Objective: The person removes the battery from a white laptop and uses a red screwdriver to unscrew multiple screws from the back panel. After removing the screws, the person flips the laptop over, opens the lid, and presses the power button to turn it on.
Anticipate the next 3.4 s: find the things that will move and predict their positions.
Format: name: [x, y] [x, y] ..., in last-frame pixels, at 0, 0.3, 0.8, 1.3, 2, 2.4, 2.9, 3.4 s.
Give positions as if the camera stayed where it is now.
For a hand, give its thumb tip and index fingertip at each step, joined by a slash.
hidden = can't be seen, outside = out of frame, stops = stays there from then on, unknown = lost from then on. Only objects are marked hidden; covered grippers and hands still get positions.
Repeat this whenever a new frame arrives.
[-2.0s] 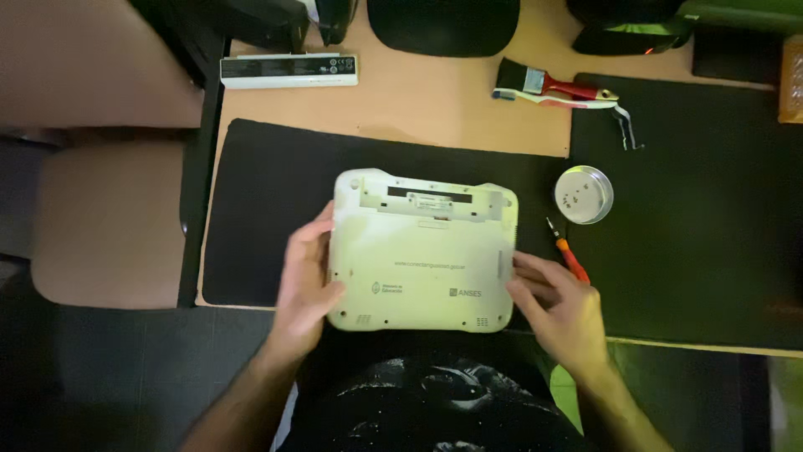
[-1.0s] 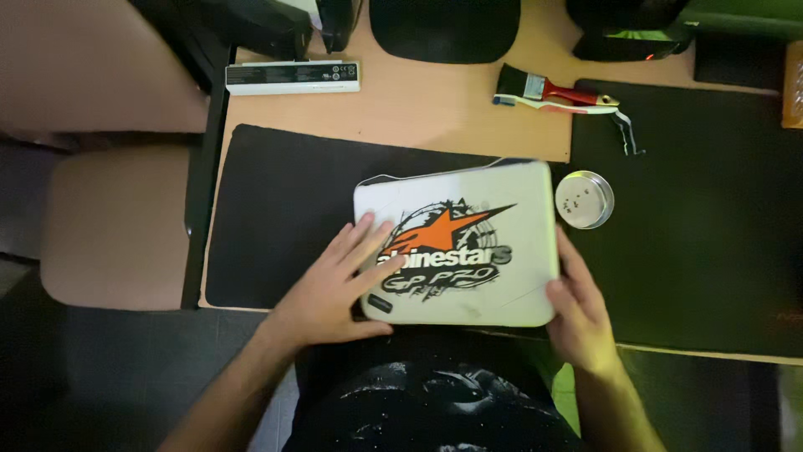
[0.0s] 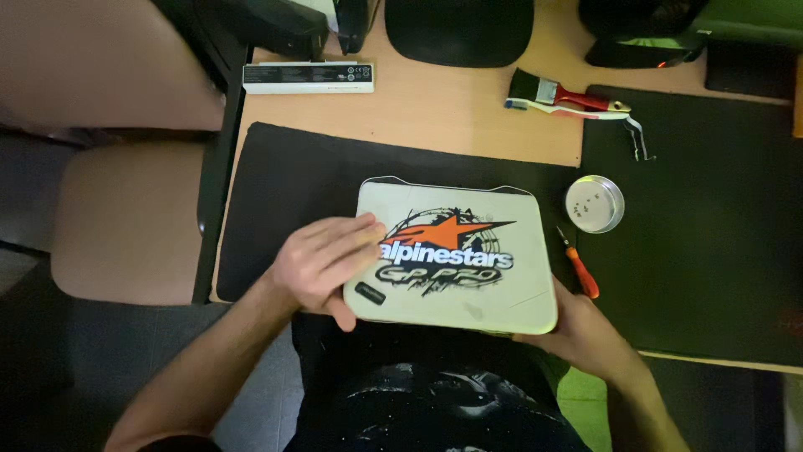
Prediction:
white laptop: [450, 256] [446, 248] [453, 206] [456, 198] [454, 201] [446, 206] stops
left hand: [355, 336]/[377, 251] [344, 194]/[381, 183] [361, 58]/[355, 115] [367, 147]/[370, 131] [385, 181]/[358, 136] [401, 279]/[383, 215] [338, 236]/[317, 254] [343, 235]/[324, 254]
right hand: [517, 342]/[522, 273] [514, 341]/[535, 254] [512, 341]/[535, 253] [514, 342]/[535, 253] [512, 315]/[533, 256] [511, 290]/[530, 268] [520, 282]/[534, 299] [501, 286]/[523, 306]

